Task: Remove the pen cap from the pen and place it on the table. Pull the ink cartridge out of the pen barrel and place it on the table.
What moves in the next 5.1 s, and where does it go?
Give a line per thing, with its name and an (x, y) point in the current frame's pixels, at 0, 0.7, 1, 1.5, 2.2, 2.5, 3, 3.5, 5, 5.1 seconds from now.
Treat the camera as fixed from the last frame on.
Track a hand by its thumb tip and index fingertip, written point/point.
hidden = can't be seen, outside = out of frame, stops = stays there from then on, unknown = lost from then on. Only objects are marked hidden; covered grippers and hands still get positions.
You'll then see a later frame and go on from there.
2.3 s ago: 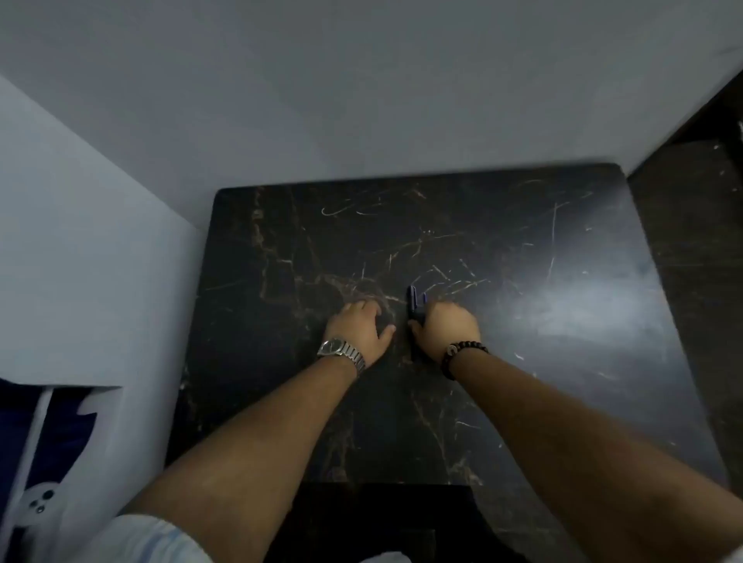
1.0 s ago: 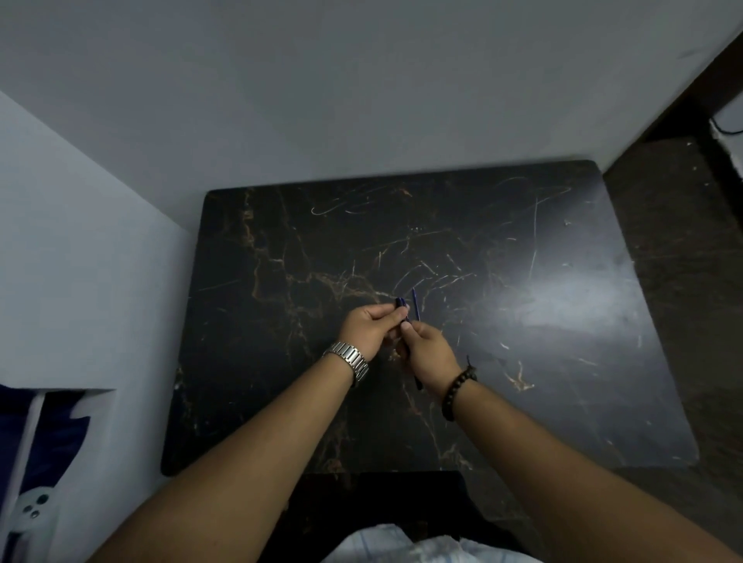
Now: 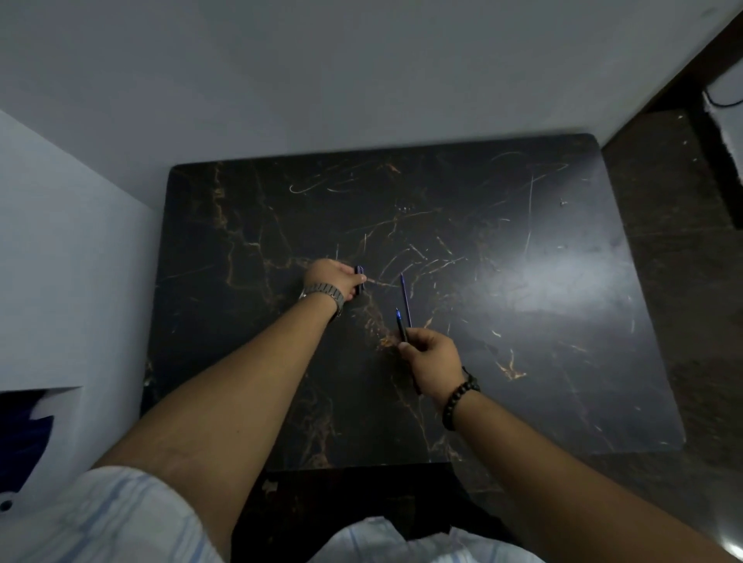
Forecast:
black pen barrel: (410, 358) (397, 342) (392, 361) (388, 343) (390, 343) (391, 338) (391, 342) (390, 344) (390, 360) (392, 361)
blue pen tip section: (398, 316) (386, 298) (388, 313) (385, 294) (387, 293) (388, 288) (386, 292) (385, 293) (343, 273) (349, 302)
left hand: (367, 277)/(359, 277) (379, 309)/(391, 306) (383, 328)/(395, 318) (385, 304)/(391, 298) (384, 300)/(393, 296) (387, 292)/(393, 286) (394, 300)/(392, 288) (392, 301)/(388, 290) (349, 278)/(344, 278) (357, 303)/(348, 302)
right hand: (400, 345)/(390, 339) (395, 335)/(387, 323) (395, 351)/(383, 343) (384, 334)/(379, 332) (385, 337)/(384, 335) (383, 335)/(386, 331) (381, 335)/(387, 329) (381, 335)/(387, 331) (379, 357)/(388, 351) (380, 358)/(389, 352)

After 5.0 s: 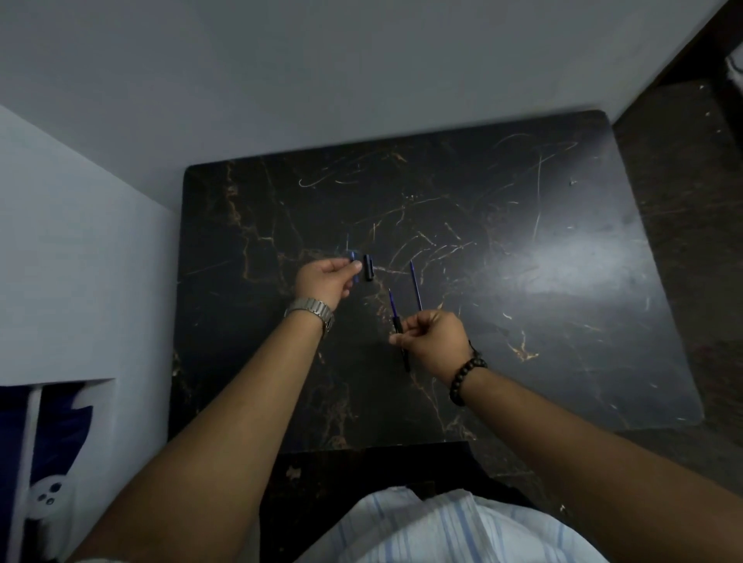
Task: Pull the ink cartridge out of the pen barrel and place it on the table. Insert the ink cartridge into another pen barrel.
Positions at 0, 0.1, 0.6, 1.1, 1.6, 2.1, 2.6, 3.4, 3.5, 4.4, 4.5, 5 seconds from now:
black pen barrel: (402, 344) (403, 345) (408, 347) (406, 344) (404, 351) (405, 358) (409, 345) (379, 332) (374, 335) (375, 314) stops
blue pen tip section: (353, 261) (360, 289) (362, 295) stops
blue ink cartridge: (392, 304) (394, 304) (398, 307) (398, 302) (380, 285) (339, 290) stops
blue ink cartridge: (417, 288) (417, 288) (417, 288) (417, 288) (417, 288) (417, 288) (417, 288) (417, 288) (411, 292) (406, 259) (405, 260) (387, 285)
left hand: (359, 266)/(354, 266) (368, 290)/(359, 290) (373, 298)/(360, 301) (400, 305)/(400, 309) (372, 270)/(374, 272) (345, 278)/(340, 277) (362, 280)/(353, 285) (385, 337)/(375, 332) (383, 340)/(373, 335) (386, 318)/(382, 309) stops
right hand: (391, 341)/(400, 335) (392, 342)/(401, 336) (398, 345)/(404, 339) (395, 339)/(404, 331) (394, 348)/(401, 341) (394, 354)/(402, 347) (401, 338)/(405, 333) (422, 296)/(431, 302) (421, 293)/(433, 302) (403, 279)/(410, 270) (399, 282)/(406, 273) (391, 297)/(394, 295)

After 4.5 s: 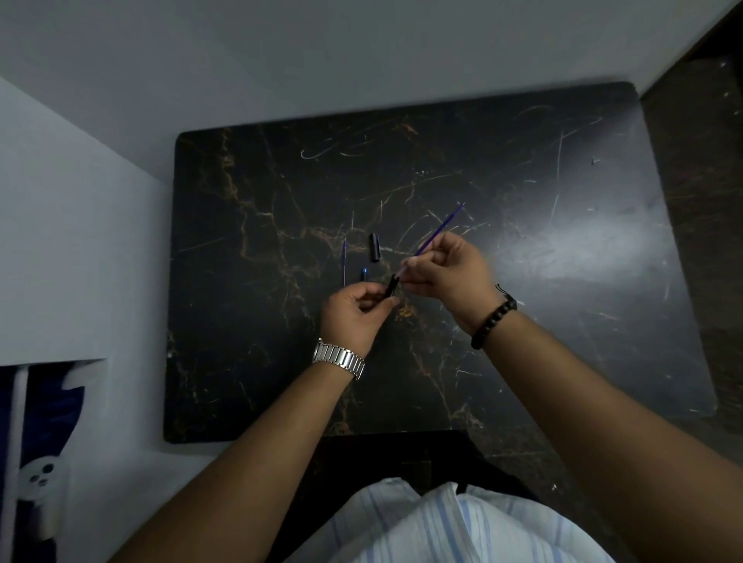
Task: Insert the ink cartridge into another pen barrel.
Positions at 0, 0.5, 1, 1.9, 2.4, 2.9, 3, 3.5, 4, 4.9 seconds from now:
black pen barrel: (384, 297) (387, 299) (369, 313) (354, 309) (358, 308) (359, 307) (359, 307) (360, 307) (366, 303) (383, 298)
blue pen tip section: (365, 275) (365, 275) (365, 275) (382, 258) (388, 248) (392, 246) (394, 246) (395, 248) (387, 261) (395, 257)
blue ink cartridge: (430, 240) (405, 268) (376, 288) (361, 276) (369, 275) (373, 272) (375, 272) (378, 276) hidden hidden
left hand: (395, 302)/(392, 292) (398, 303)/(392, 291) (376, 319)/(373, 308) (360, 311)/(354, 297) (364, 310)/(358, 297) (365, 309)/(361, 298) (367, 308)/(362, 297) (367, 309)/(364, 299) (372, 307)/(369, 296) (389, 305)/(384, 293)
right hand: (411, 264)/(419, 254) (402, 280)/(405, 278) (394, 271)/(398, 275) (383, 257)/(376, 262) (390, 246)/(387, 251) (393, 245)/(392, 251) (394, 245)/(393, 251) (394, 246)/(395, 253) (385, 265)/(383, 264) (388, 277)/(391, 253)

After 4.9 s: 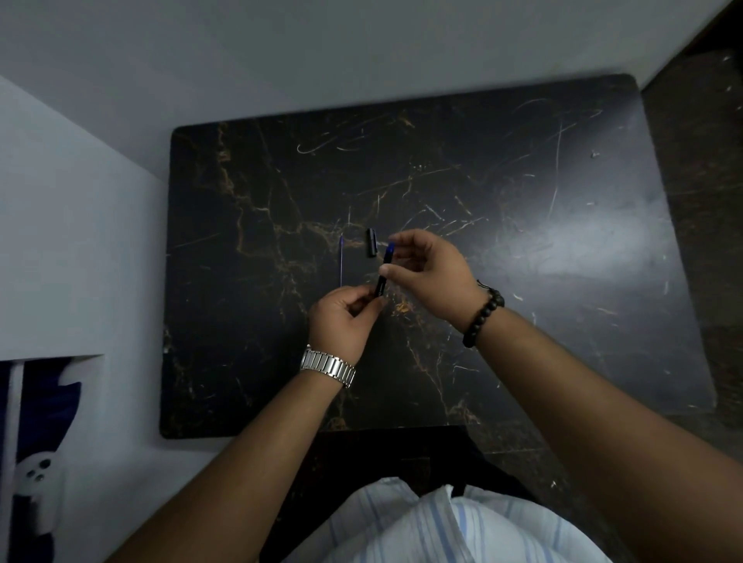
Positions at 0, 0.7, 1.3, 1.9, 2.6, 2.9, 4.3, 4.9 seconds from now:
black pen barrel: (378, 293) (390, 293) (399, 297) (399, 295) (398, 297) (397, 295) (404, 296) (424, 285)
blue pen tip section: (390, 251) (398, 249) (405, 254) (402, 248) (402, 251) (397, 248) (405, 250) (431, 241)
left hand: (384, 300)/(380, 288) (397, 303)/(398, 288) (403, 308)/(404, 293) (403, 307)/(403, 293) (403, 309)/(401, 296) (402, 309)/(402, 297) (408, 310)/(405, 301) (378, 250)/(380, 258)
right hand: (383, 271)/(387, 247) (391, 266)/(397, 243) (394, 272)/(406, 258) (401, 266)/(395, 254) (403, 268)/(396, 257) (398, 269)/(392, 254) (404, 269)/(401, 262) (427, 265)/(424, 265)

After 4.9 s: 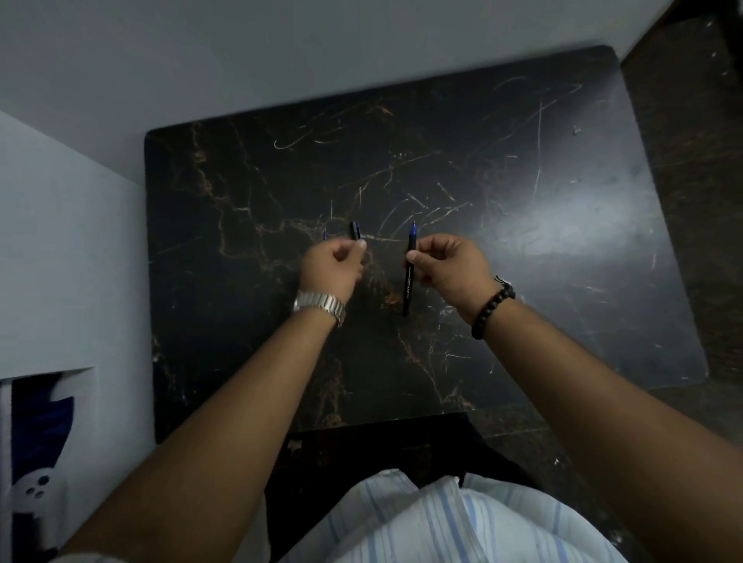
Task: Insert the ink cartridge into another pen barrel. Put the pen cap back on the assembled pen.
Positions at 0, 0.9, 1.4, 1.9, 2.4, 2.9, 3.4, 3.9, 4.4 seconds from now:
black pen barrel: (409, 276) (422, 288) (421, 293) (416, 287) (413, 306) (416, 299) (426, 291) (424, 285) (416, 244)
black pen cap with blue clip: (356, 233) (379, 220) (384, 221) (400, 234) (409, 252) (416, 246) (412, 243) (414, 241) (409, 213)
blue pen tip section: (413, 231) (409, 242) (397, 248) hidden hidden hidden hidden hidden hidden
blue ink cartridge: (322, 267) (322, 267) (322, 267) (322, 267) (322, 267) (324, 266) (326, 265) (337, 259) (386, 240)
left hand: (360, 243)/(364, 251) (379, 208)/(376, 206) (381, 208)/(377, 206) (399, 226)/(397, 220) (405, 239)/(409, 237) (328, 242)/(346, 254) (333, 267)/(320, 276) (351, 259)/(334, 269) (392, 241)/(384, 248)
right hand: (411, 255)/(407, 255) (414, 264)/(410, 265) (408, 265)/(400, 266) (406, 256)/(408, 248) (418, 219)/(382, 278) (411, 225)/(394, 268) (411, 267)/(404, 265) (414, 259)/(419, 255) (407, 225)/(415, 225)

